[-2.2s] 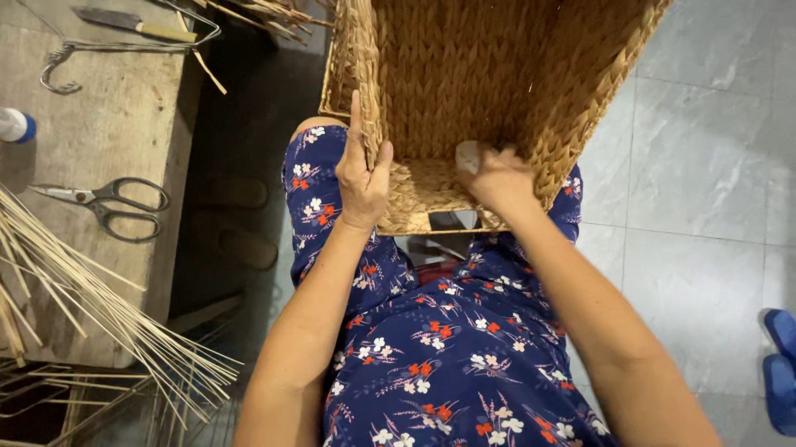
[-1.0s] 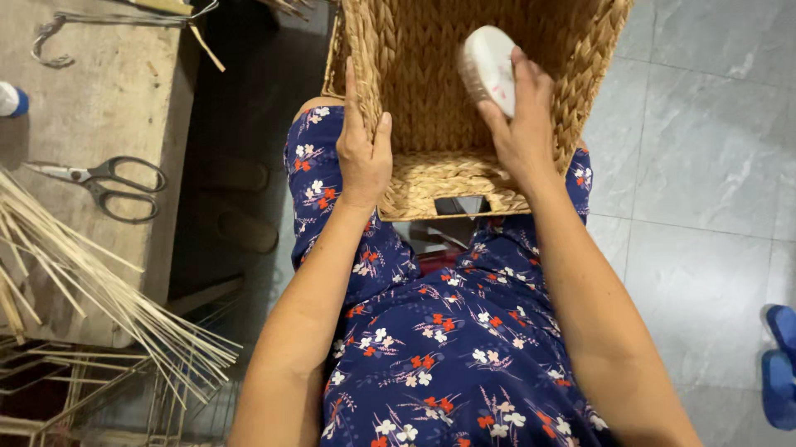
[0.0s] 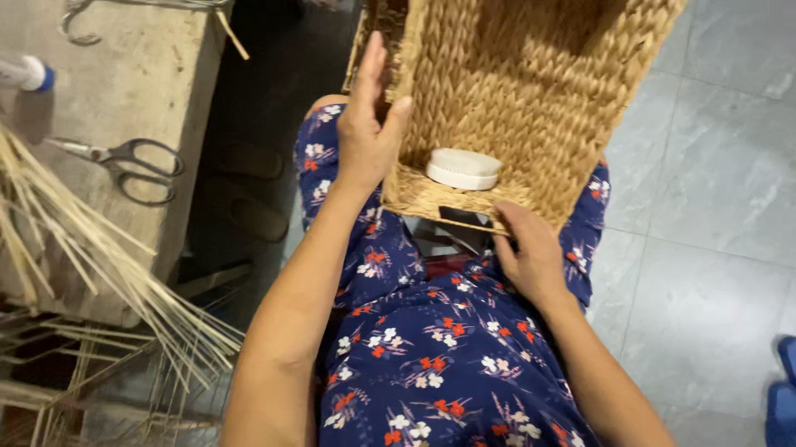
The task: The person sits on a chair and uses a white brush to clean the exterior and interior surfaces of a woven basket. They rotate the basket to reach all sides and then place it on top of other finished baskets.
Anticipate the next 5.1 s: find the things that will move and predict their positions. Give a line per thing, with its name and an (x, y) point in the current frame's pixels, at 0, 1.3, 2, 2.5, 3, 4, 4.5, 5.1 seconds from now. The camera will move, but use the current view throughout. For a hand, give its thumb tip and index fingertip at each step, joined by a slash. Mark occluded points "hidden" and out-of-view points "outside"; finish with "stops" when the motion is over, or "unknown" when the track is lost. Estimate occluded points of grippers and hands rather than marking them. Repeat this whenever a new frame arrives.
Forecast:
large woven basket: (516, 81) (522, 101) (515, 105) (518, 104) (520, 103) (506, 67) stops
white oval brush: (463, 169) (463, 169) (463, 169) (463, 169) (463, 169) (463, 169) (463, 169) (459, 188)
black-handled scissors: (117, 161) (452, 161) (582, 231) (555, 241) (548, 240) (403, 204) (206, 154) (130, 172)
left hand: (403, 99)/(375, 40) (451, 198)/(444, 194) (489, 198)/(487, 186) (511, 190)/(509, 185) (511, 182)/(509, 177) (412, 213)/(421, 195) (209, 155)/(216, 143) (137, 175)/(110, 168)
right hand: (499, 234)/(502, 204) (542, 201)/(526, 162) (586, 270)/(591, 219) (554, 268)/(561, 229) (552, 261)/(548, 232) (427, 243)/(431, 187) (467, 208)/(470, 169) (468, 198)/(482, 179)

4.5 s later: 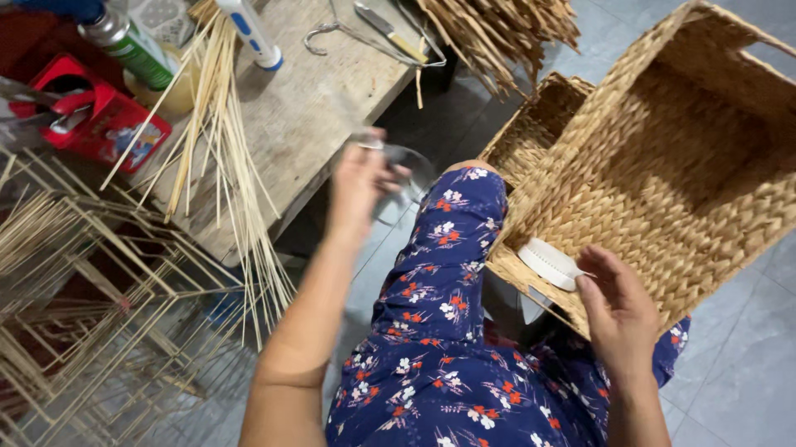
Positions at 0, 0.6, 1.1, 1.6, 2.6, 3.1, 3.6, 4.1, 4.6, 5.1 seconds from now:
large woven basket: (653, 168) (653, 168) (653, 168) (690, 201) (678, 201) (663, 209) (657, 208) (657, 213) (661, 211) (687, 191)
white oval brush: (550, 263) (546, 264) (550, 269) (539, 270) (576, 289) (515, 266) (506, 264) (542, 284) (570, 296) (532, 266)
black-handled scissors: (379, 151) (288, 140) stops
left hand: (378, 153)/(385, 147) (290, 144)/(275, 131) (468, 160)/(469, 136) (540, 208)/(554, 156) (540, 207)/(549, 163) (535, 211)/(547, 167) (536, 212)/(548, 168) (537, 212)/(546, 169) (538, 208)/(547, 166) (542, 203)/(552, 159)
right hand: (578, 281)/(593, 250) (553, 276)/(569, 265) (557, 267)/(568, 264) (549, 266)/(561, 248) (558, 290)/(570, 277) (510, 274)/(520, 260) (507, 264)/(514, 261) (531, 288)/(552, 293) (561, 297)/(578, 299) (527, 274)/(540, 258)

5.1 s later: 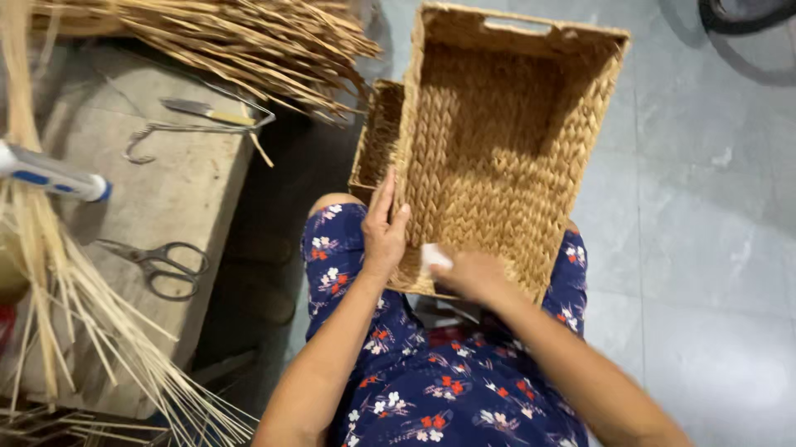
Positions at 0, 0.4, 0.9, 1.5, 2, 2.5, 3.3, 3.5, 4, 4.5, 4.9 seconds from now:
large woven basket: (498, 149) (488, 149) (517, 161) (512, 166) (496, 155) (490, 162) (498, 165) (501, 167) (503, 170) (499, 165) (505, 160)
white oval brush: (437, 258) (440, 258) (527, 234) (513, 235) (413, 208) (518, 198) (510, 202) (390, 227) (554, 218) (479, 208) (436, 212)
left hand: (404, 206)/(390, 166) (404, 206)/(392, 166) (422, 203)/(422, 154) (451, 127)/(481, 101) (367, 199)/(356, 172) (367, 201)/(359, 174) (370, 199)/(361, 174) stops
right hand: (431, 269)/(441, 247) (435, 274)/(447, 251) (526, 253)/(537, 217) (506, 248)/(523, 223) (409, 219)/(429, 193) (509, 216)/(531, 195) (505, 214)/(530, 197) (394, 247)/(411, 227) (542, 231)/(566, 204) (476, 232)/(505, 213) (436, 238)/(432, 213)

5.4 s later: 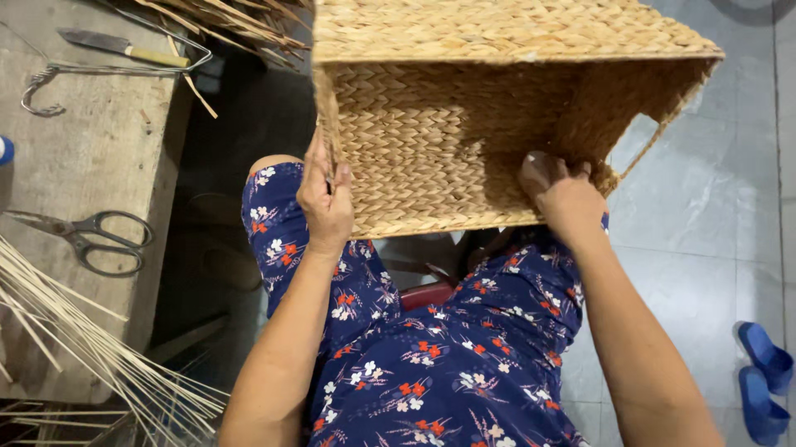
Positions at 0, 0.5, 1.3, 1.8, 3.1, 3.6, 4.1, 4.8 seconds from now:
large woven basket: (498, 114) (511, 115) (489, 130) (423, 149) outside outside outside outside
white oval brush: (539, 171) (389, 190) (381, 187) (543, 180) (631, 145) (556, 106) (528, 103) (534, 112)
medium woven basket: hidden hidden hidden (425, 140) (425, 140) (425, 140) (431, 148) (424, 162)
left hand: (341, 163)/(320, 125) (340, 164)/(321, 131) (340, 172)/(316, 131) (341, 173)/(323, 156) outside unknown
right hand: (523, 180)/(557, 159) (400, 214)/(390, 181) (386, 210)/(389, 181) (533, 189)/(557, 160) (651, 153)/(642, 127) (567, 100)/(563, 94) (543, 94)/(534, 90) (540, 107)/(545, 101)

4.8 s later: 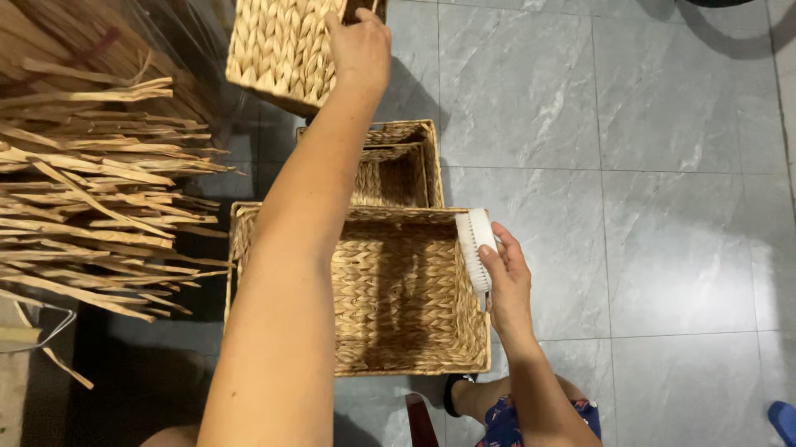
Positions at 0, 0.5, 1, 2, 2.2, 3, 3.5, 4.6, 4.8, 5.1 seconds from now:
large woven basket: (298, 50) (281, 50) (312, 44) (307, 50) stops
white oval brush: (476, 250) (475, 247) (472, 250) (545, 249) (667, 304) (772, 370) (774, 350) outside outside outside
medium woven basket: (361, 292) (362, 291) (359, 294) (395, 269) (455, 290) (510, 337) (491, 349) outside outside (377, 422)
nested stack of woven baskets: (386, 168) (386, 168) (386, 168) (386, 168) (386, 168) (367, 184) (352, 215) outside stops
left hand: (363, 48)/(356, 10) (341, 38)/outside (398, 97)/(395, 60) (284, 289)/(237, 260) (332, 316)/(294, 281) (351, 338)/(348, 289) (366, 353)/(366, 323) (193, 405)/(190, 358) outside/(273, 445) outside
right hand: (481, 251)/(489, 226) (481, 251)/(489, 226) (473, 252)/(488, 224) (563, 259)/(552, 241) (705, 347)/(685, 276) outside/(780, 328) outside/(779, 314) outside outside outside

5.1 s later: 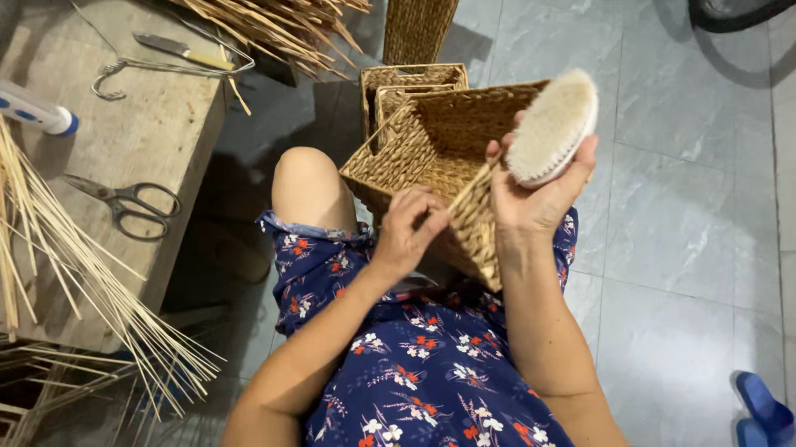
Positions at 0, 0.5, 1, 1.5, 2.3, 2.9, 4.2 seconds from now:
white oval brush: (552, 128) (565, 182) (565, 209) (551, 217) (500, 182) (571, 194) (569, 217)
medium woven basket: (448, 174) (450, 225) (462, 188) (452, 201) (448, 193) (459, 197) (459, 193)
left hand: (445, 217)/(440, 212) (415, 147)/(415, 158) (386, 115)/(382, 135) (355, 134)/(360, 153) (371, 134)/(375, 147) (373, 135)/(384, 143) (375, 123)/(381, 138)
right hand: (602, 139)/(559, 104) (602, 194)/(563, 158) (580, 212)/(583, 188) (550, 227)/(580, 196) (478, 195)/(525, 157) (546, 202)/(605, 173) (542, 223)/(590, 199)

